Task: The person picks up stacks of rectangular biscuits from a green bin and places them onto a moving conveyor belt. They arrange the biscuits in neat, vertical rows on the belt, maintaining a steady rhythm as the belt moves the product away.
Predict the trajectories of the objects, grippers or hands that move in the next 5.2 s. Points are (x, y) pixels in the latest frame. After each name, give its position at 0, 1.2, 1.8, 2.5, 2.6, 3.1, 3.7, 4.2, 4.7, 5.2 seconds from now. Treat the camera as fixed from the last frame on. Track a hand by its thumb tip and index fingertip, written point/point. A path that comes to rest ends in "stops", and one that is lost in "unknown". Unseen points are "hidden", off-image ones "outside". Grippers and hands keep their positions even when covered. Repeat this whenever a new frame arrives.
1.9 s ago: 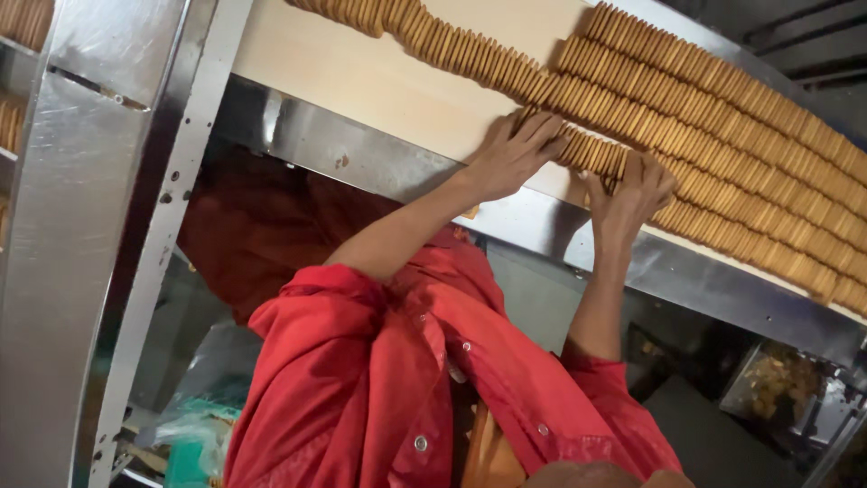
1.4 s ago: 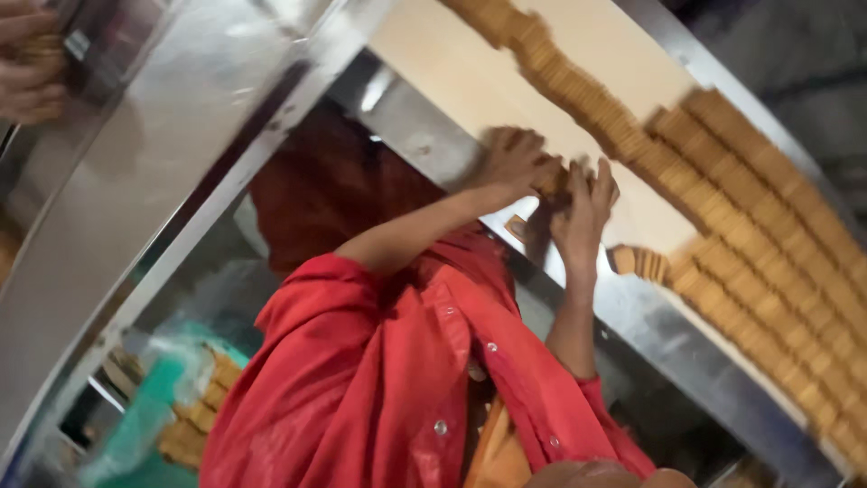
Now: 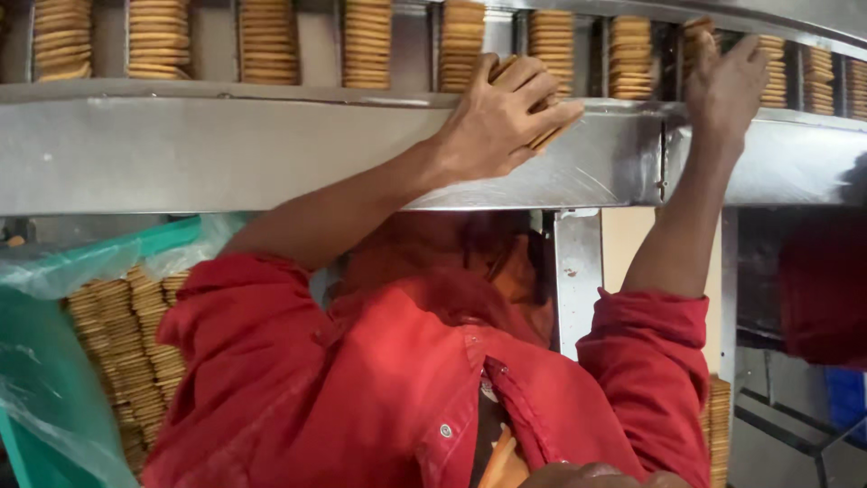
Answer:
stack of rectangular biscuits: (531, 103) (521, 97) (526, 102) (523, 124) (505, 109) (407, 44) hidden hidden hidden hidden
stack of rectangular biscuits: hidden hidden hidden hidden hidden hidden (531, 186) (398, 44) (462, 60) hidden
left hand: (545, 145)/(576, 110) (539, 141)/(565, 123) (525, 153)/(563, 125) (528, 155)/(561, 145) (513, 151)/(547, 130) (418, 73)/(427, 49) (423, 16)/(428, 4) outside (366, 9)/(375, 3) (411, 75)/(420, 76)
right hand: (703, 51)/(742, 43) (823, 32)/outside (627, 345)/(675, 359) (617, 320)/(659, 312) (585, 317)/(626, 299) (573, 304)/(610, 298) (502, 191)/(535, 163) (382, 82)/outside (458, 76)/(447, 16) (507, 195)/(526, 160)

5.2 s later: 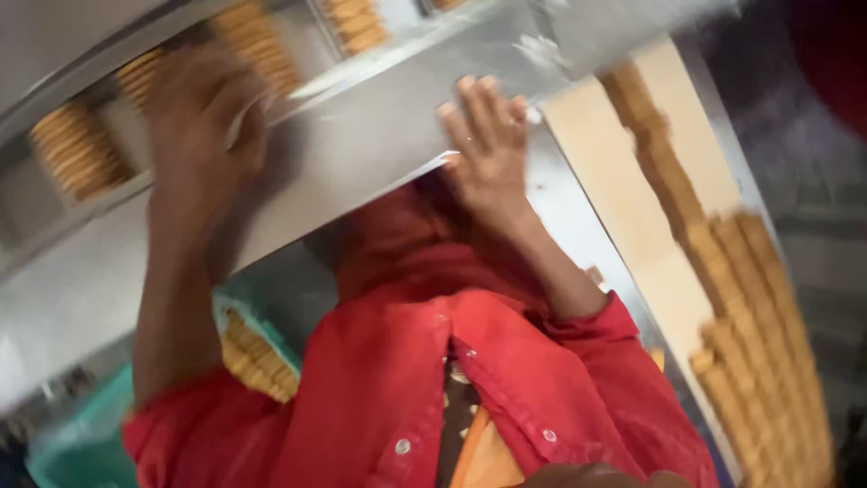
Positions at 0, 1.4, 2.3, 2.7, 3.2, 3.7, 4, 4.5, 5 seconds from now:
stack of rectangular biscuits: hidden (699, 303) (445, 142) (392, 23) outside hidden hidden hidden hidden
single rectangular biscuit: hidden hidden hidden hidden hidden (611, 204) (611, 204) (606, 226) (614, 273)
left hand: (258, 99)/(261, 96) (559, 240)/(569, 233) (290, 103)/(288, 81) (278, 130)/(282, 121) (249, 138)/(241, 132) (224, 140)/(234, 128) (517, 214)/(531, 209) (579, 244)/(595, 226) (602, 268)/(617, 263)
right hand: (452, 149)/(447, 105) (671, 275)/(724, 290) (433, 164)/(442, 95) (410, 72)/(374, 52) (483, 58)/(496, 9) (570, 307)/(616, 290) (596, 331)/(628, 321) (599, 317)/(625, 317) (630, 327)/(655, 336)

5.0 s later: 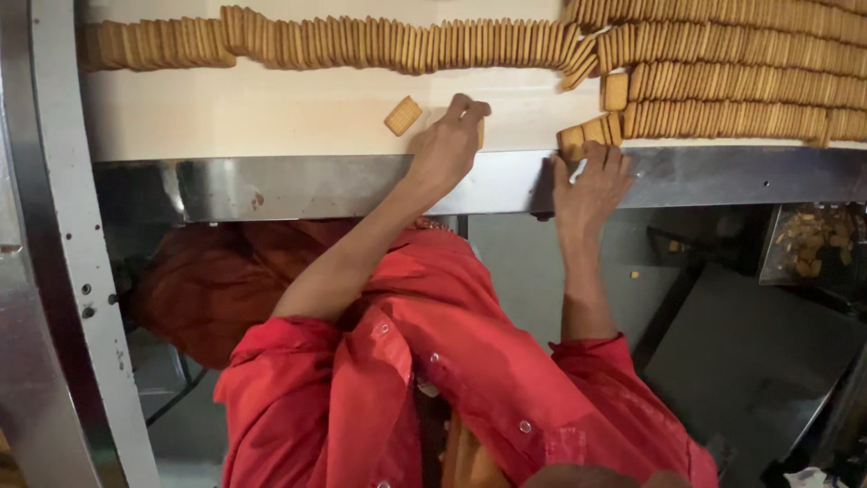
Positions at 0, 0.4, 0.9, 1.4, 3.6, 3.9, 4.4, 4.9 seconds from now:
stack of rectangular biscuits: (664, 119) (664, 119) (664, 119) (653, 134) hidden hidden hidden hidden
long row of biscuits: (393, 46) (393, 46) (393, 46) (393, 46) (393, 46) (393, 46) (351, 32) (344, 17)
left hand: (473, 132)/(482, 114) (523, 164)/(544, 130) (551, 160)/(567, 129) (589, 162)/(610, 113) (65, 27)/(57, 10) (256, 99)/(234, 37) (239, 44)/outside (231, 48)/outside
right hand: (553, 158)/(582, 147) (542, 164)/(546, 156) (695, 148)/(714, 108) (643, 167)/(673, 125) (257, 147)/(212, 103) (394, 141)/(401, 99) (478, 80)/(515, 29) (465, 43)/outside

